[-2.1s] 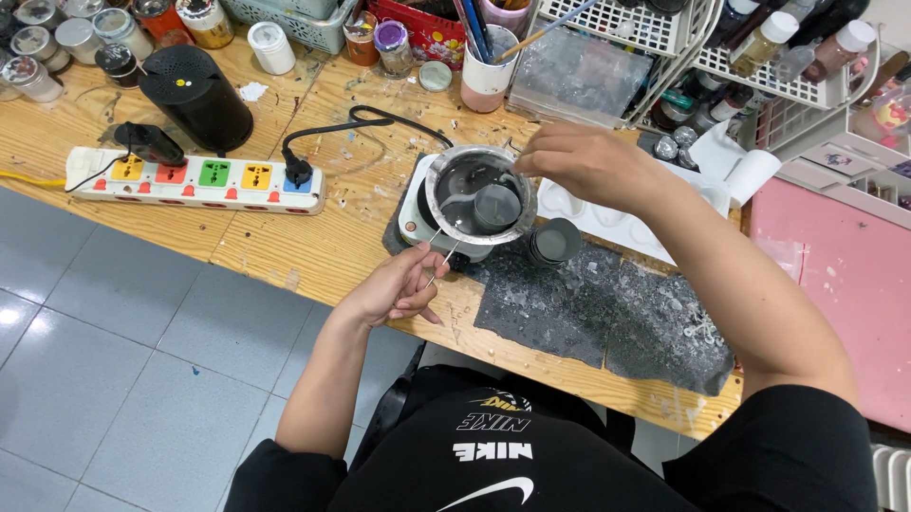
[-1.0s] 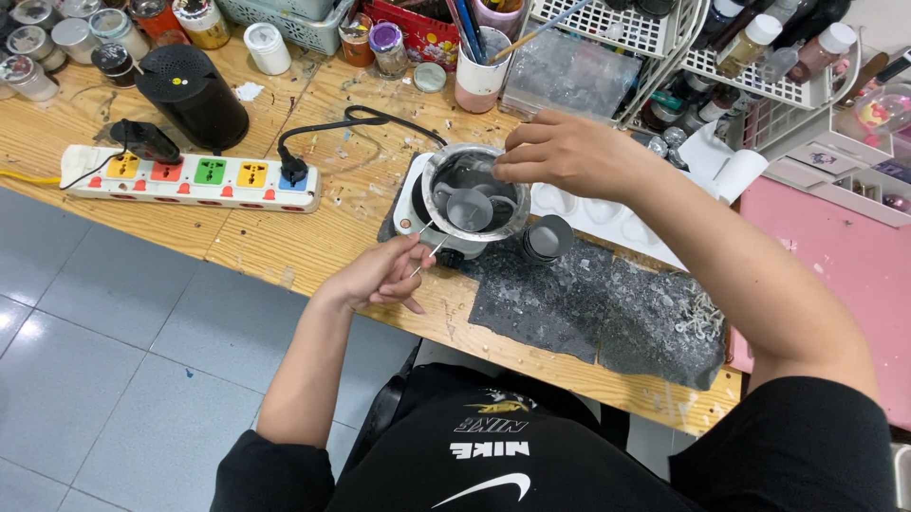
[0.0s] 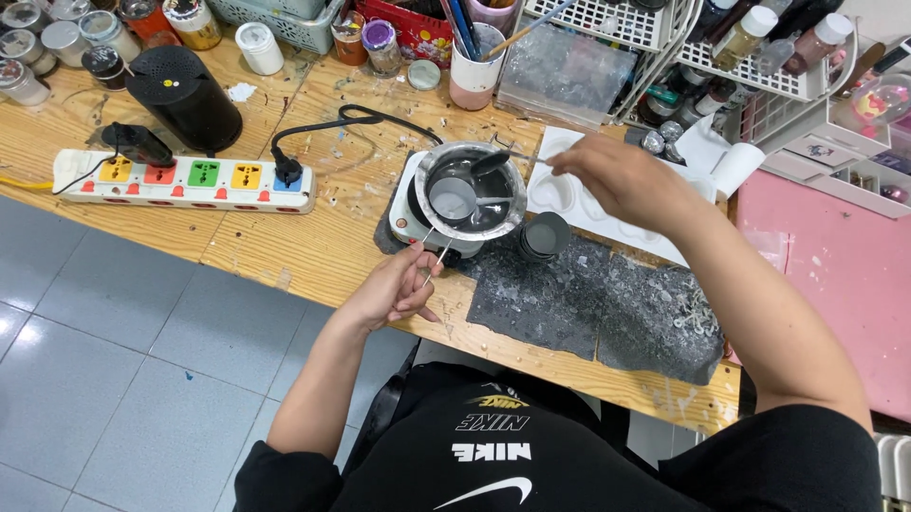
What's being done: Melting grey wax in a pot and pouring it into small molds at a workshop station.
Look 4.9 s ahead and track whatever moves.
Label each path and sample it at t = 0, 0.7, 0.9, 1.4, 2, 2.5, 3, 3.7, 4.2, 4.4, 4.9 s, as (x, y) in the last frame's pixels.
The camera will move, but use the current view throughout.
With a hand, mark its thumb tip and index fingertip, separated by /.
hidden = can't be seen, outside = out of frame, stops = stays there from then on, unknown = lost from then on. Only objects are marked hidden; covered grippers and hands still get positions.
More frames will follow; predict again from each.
metal spoon: (512, 156) (501, 190) (492, 174) (505, 198) (472, 220) (501, 191) (474, 207) (452, 196) (461, 214) (470, 221) (503, 147)
small metal tealight cup: (453, 198) (450, 198) (451, 198) (455, 198) (471, 180) (486, 204) (464, 207) (481, 210) (480, 192) (480, 184) (488, 185)
left hand: (416, 241)/(434, 275) (429, 247)/(451, 280) (427, 245)/(448, 278) (431, 253)/(456, 285) (445, 260)/(474, 289) (430, 259)/(455, 279) (419, 254)/(434, 267) (372, 186)/(394, 182) (371, 183)/(393, 177) (373, 184)/(393, 183) (395, 218)/(398, 218)
right hand: (568, 177)/(553, 167) (521, 196)/(510, 184) (516, 176)/(498, 164) (527, 213)/(521, 200) (478, 233)/(486, 227) (509, 172)/(507, 179) (484, 194)/(493, 196) (457, 176)/(455, 168) (488, 219)/(466, 218) (503, 222)/(481, 223) (519, 149)/(518, 143)

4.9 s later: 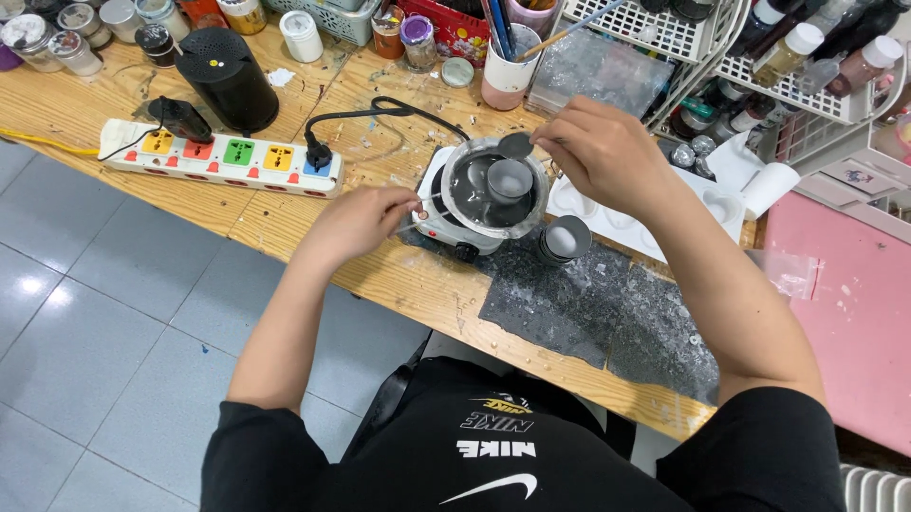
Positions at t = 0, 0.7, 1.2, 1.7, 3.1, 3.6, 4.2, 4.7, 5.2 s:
metal melting pot with wire handle: (494, 188) (494, 189) (494, 191) (494, 192) (481, 186) stops
metal spoon: (527, 142) (531, 187) (511, 215) (503, 201) (496, 211) (495, 199) (470, 158) (483, 175) (514, 176)
small metal tealight cup: (508, 179) (508, 190) (492, 207) (486, 200) (482, 201) (477, 187) (481, 202) stops
left hand: (415, 207)/(418, 207) (461, 259)/(468, 272) (492, 262)/(503, 280) (497, 267)/(504, 284) (488, 262)/(498, 277) (482, 250)/(518, 269) (475, 247)/(505, 274) (462, 246)/(485, 276) (464, 248)/(493, 276)
right hand: (542, 146)/(542, 139) (547, 192)/(544, 186) (526, 218)/(520, 209) (523, 209)/(516, 197) (523, 220)/(520, 210) (507, 146)/(519, 151) (464, 127)/(470, 122) (518, 159)/(493, 159) (537, 191)/(528, 179)

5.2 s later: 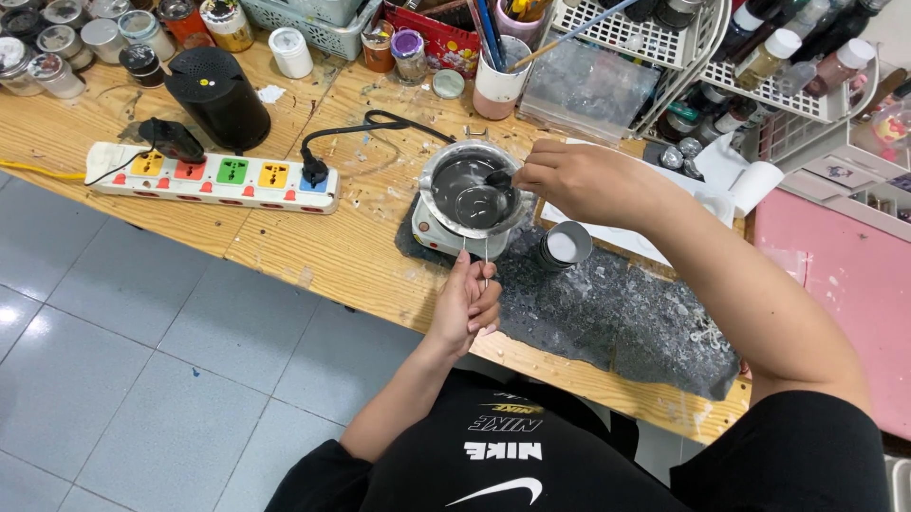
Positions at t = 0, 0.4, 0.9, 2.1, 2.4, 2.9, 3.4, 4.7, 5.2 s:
metal spoon: (507, 179) (524, 175) (485, 201) (479, 196) (515, 184) (493, 204) (517, 193) (512, 202) (532, 191)
small metal tealight cup: (478, 203) (473, 202) (466, 199) (465, 200) (471, 194) (475, 196) (464, 198) (452, 195) (479, 174)
right hand: (530, 192)/(520, 181) (540, 182)/(538, 178) (499, 206)/(491, 197) (492, 194)/(487, 187) (540, 180)/(529, 183) (503, 200)/(500, 195) (534, 178)/(519, 189) (541, 187)/(520, 196) (574, 183)/(550, 187)

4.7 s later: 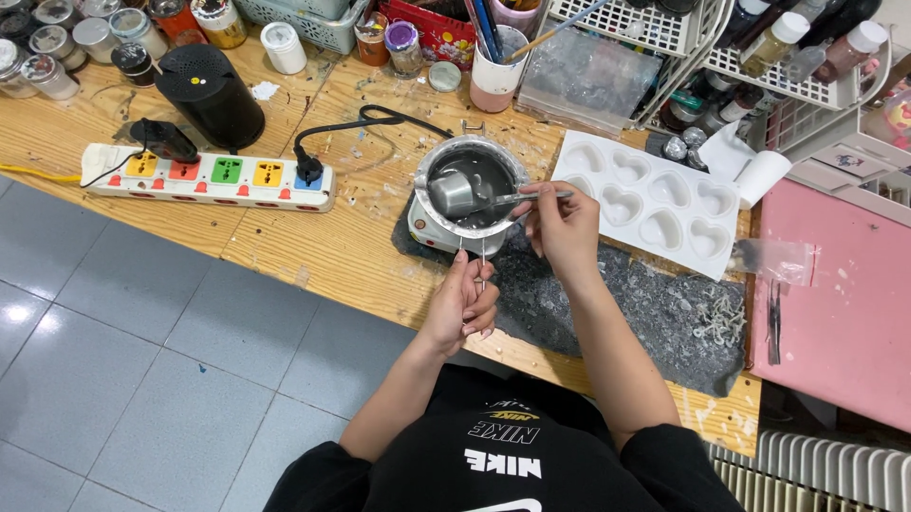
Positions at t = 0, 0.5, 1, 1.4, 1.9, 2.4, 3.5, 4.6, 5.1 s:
metal spoon: (512, 199) (533, 188) (514, 209) (499, 207) (513, 199) (530, 176) (514, 199) (511, 206) (518, 198)
small metal tealight cup: (451, 193) (478, 171) (474, 198) (472, 198) (456, 191) (459, 189) (469, 188) (453, 194) (455, 185)
right hand: (542, 184)/(522, 193) (576, 179)/(552, 183) (535, 209)/(522, 204) (516, 209)/(510, 202) (543, 191)/(523, 192) (581, 189)/(562, 186) (563, 193)/(540, 195) (534, 199)/(516, 197) (553, 202)/(531, 197)

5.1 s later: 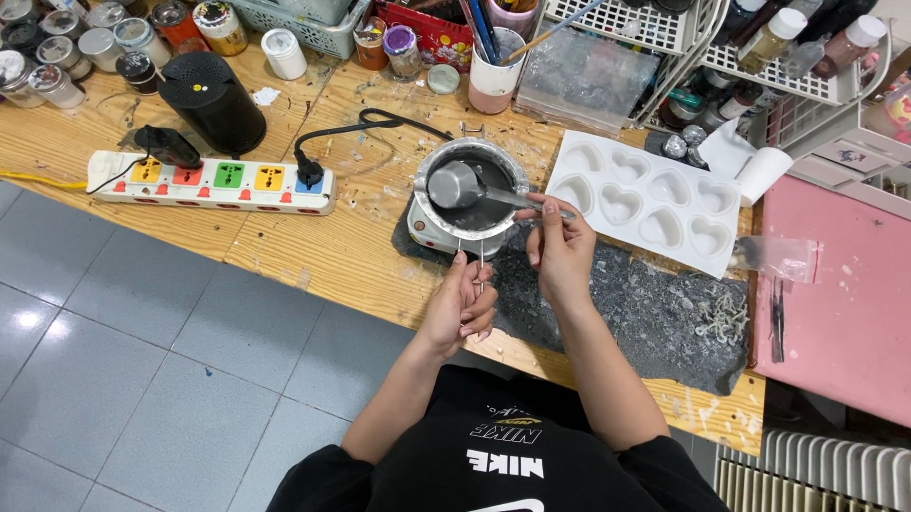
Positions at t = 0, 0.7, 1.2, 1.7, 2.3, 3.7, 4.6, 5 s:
metal spoon: (515, 199) (522, 190) (471, 203) (504, 187) (487, 213) (478, 210) (484, 186) (500, 215)
small metal tealight cup: (453, 186) (456, 195) (454, 198) (458, 203) (463, 209) (466, 212) (470, 209) (474, 214)
right hand: (550, 202)/(528, 197) (564, 205)/(551, 197) (480, 226)/(477, 216) (510, 177)/(501, 175) (498, 208)/(493, 205) (496, 211)/(491, 208) (497, 179)/(492, 183) (518, 230)/(512, 221)

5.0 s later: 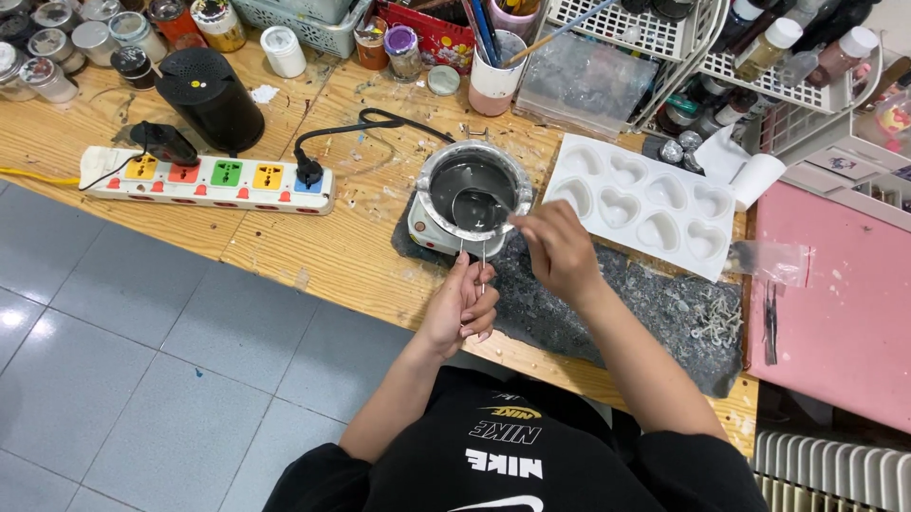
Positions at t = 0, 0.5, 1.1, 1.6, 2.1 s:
metal spoon: (501, 212) (505, 224) (490, 212) (521, 195) (547, 177)
small metal tealight cup: (475, 210) (473, 211) (475, 209) (464, 208) (499, 178)
right hand: (518, 227)/(513, 218) (528, 263)/(522, 254) (507, 227)/(499, 214) (561, 177)/(539, 187) (591, 171)/(571, 177)

